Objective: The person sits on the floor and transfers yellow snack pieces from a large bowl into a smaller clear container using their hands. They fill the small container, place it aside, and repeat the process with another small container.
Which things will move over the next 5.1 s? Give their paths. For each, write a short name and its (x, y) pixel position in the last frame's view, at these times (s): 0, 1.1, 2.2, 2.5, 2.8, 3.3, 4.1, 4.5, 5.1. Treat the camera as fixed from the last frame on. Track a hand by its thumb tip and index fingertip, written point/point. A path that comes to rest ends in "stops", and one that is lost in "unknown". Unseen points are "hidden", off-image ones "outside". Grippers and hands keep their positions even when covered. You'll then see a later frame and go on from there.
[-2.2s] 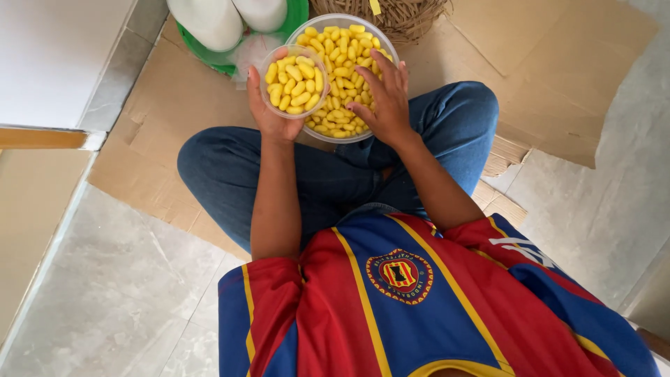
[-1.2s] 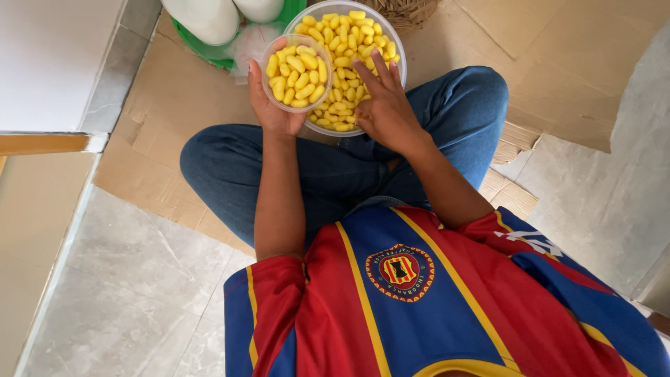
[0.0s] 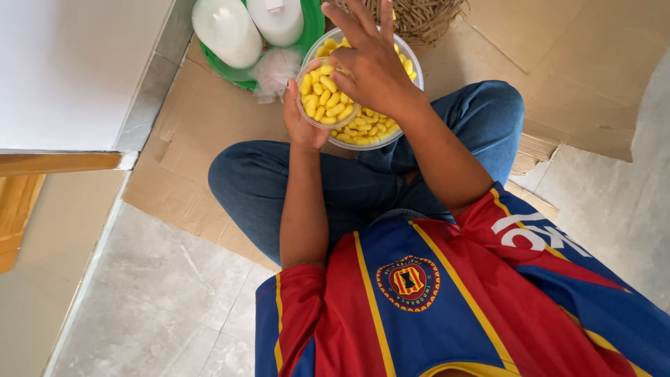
yellow snack piece: hidden hidden hidden hidden hidden (400, 102) (321, 74) (319, 76) hidden
right hand: (331, 66)/(343, 69) (386, 58)/(380, 48) (412, 95)/(403, 90) (416, 96)/(406, 93) (406, 112)/(406, 108) (403, 104)/(407, 103) (326, 64)/(325, 60) (320, 69)/(324, 70) (384, 53)/(379, 43)

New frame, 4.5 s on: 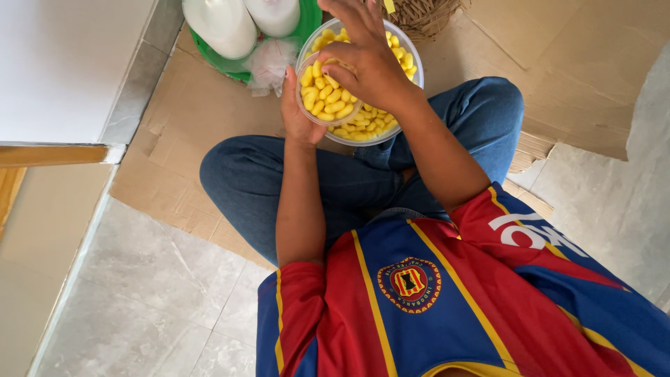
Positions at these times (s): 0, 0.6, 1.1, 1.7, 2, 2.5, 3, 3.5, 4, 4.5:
small clear plastic container: (329, 89) (326, 86) (327, 85) (309, 79) (309, 81) (309, 82) (312, 80) (320, 85) (320, 86) (313, 83)
yellow snack piece: hidden hidden hidden hidden hidden hidden hidden (355, 65) (326, 64) (340, 83)
left hand: (289, 69)/(329, 51) (283, 71)/(322, 53) (287, 73)/(320, 56) (265, 74)/(296, 51) (265, 76)/(296, 51) (265, 77)/(296, 54) (266, 74)/(298, 50) (278, 76)/(310, 54) (279, 75)/(310, 52) (271, 76)/(301, 52)
right hand: (319, 62)/(322, 63) (385, 46)/(381, 36) (390, 66)/(387, 61) (374, 77)/(369, 77) (368, 90)/(366, 95) (366, 114)/(364, 114) (337, 104)/(333, 93) (357, 69)/(363, 66) (330, 65)/(332, 59) (342, 83)/(351, 81)

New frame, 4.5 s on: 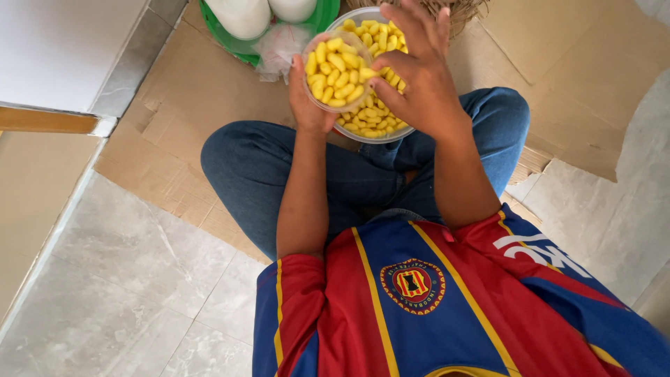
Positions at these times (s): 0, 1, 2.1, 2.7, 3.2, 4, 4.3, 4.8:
small clear plastic container: (337, 71) (385, 72) (389, 93) (397, 79) (395, 88) (395, 63) (393, 81) (388, 80)
clear round lid with red label: hidden outside outside (382, 20) (411, 84) (394, 62) (393, 80) (389, 78)
left hand: (295, 58)/(329, 37) (347, 73)/(361, 43) (307, 10)/outside (409, 60)/(355, 13) (427, 121)/(392, 81) (375, 60)/(375, 35) (385, 74)/(388, 63) (379, 79)/(381, 75)
right hand: (370, 74)/(380, 72) (421, 68)/(388, 53) (424, 70)/(382, 66) (435, 64)/(396, 51) (438, 71)/(394, 58) (406, 61)/(405, 35) (404, 66)/(397, 49) (401, 70)/(393, 49)

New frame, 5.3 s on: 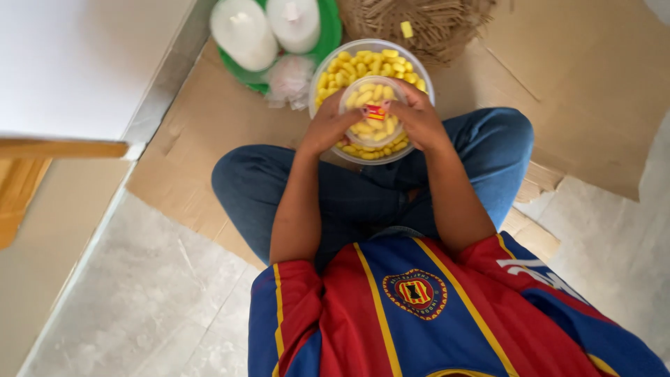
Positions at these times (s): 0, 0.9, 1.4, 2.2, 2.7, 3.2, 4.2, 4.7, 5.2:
left hand: (366, 112)/(368, 99) (370, 109)/(371, 97) (366, 103)/(371, 91) (363, 100)/(362, 96) (362, 99)/(364, 91) (371, 117)/(367, 86) (362, 104)/(352, 74) (360, 99)/(342, 66) (366, 106)/(356, 72)
right hand: (382, 105)/(378, 81) (386, 106)/(390, 81) (384, 108)/(390, 78) (386, 99)/(385, 78) (380, 110)/(386, 76) (386, 109)/(385, 80) (374, 116)/(379, 82) (378, 110)/(380, 83) (384, 108)/(382, 91)

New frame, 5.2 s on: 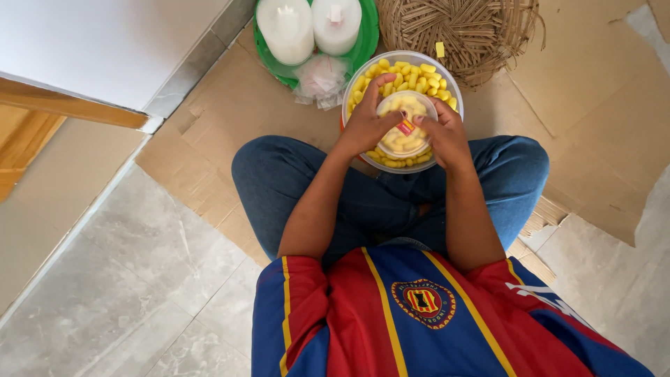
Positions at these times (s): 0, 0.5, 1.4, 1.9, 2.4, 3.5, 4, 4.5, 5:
small clear plastic container: (405, 125) (406, 116) (405, 115) (411, 131) (412, 131) (464, 6) outside outside outside
clear round lid with red label: (405, 124) (406, 115) (405, 114) (411, 131) (412, 130) (466, 1) outside outside outside
left hand: (401, 113)/(396, 79) (400, 108)/(389, 79) (395, 108)/(387, 79) (405, 123)/(399, 81) (401, 111)/(401, 81) (336, 64)/(323, 44) (316, 51)/(307, 39) (313, 49)/(306, 38) (314, 46)/(305, 35)
right hand: (415, 118)/(414, 102) (412, 116)/(414, 95) (404, 127)/(420, 93) (412, 117)/(417, 104) (417, 110)/(417, 102) (470, 10)/outside outside outside outside

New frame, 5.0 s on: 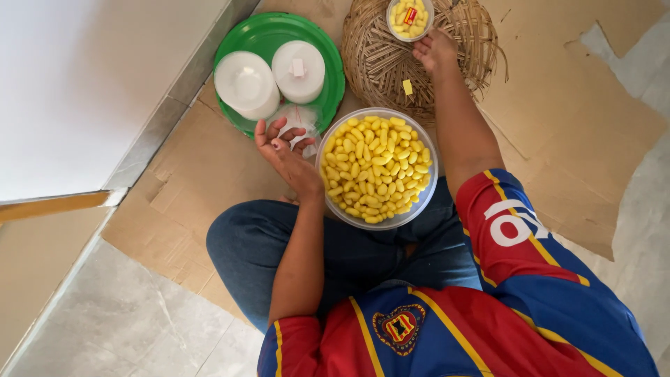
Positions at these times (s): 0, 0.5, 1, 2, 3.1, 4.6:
small clear plastic container: (242, 80) (242, 80) (242, 80) (351, 178) (342, 176) (341, 174)
left hand: (272, 143)/(263, 122) (280, 145)/(268, 132) (284, 111)/(225, 50) (375, 218)/(358, 165) (307, 190)/(344, 163) (303, 185)/(341, 161)
right hand: (429, 30)/(434, 29) (456, 116)/(453, 120) (440, 174)/(439, 170) (447, 204)/(451, 193) (404, 186)/(402, 181) (385, 182)/(390, 185)

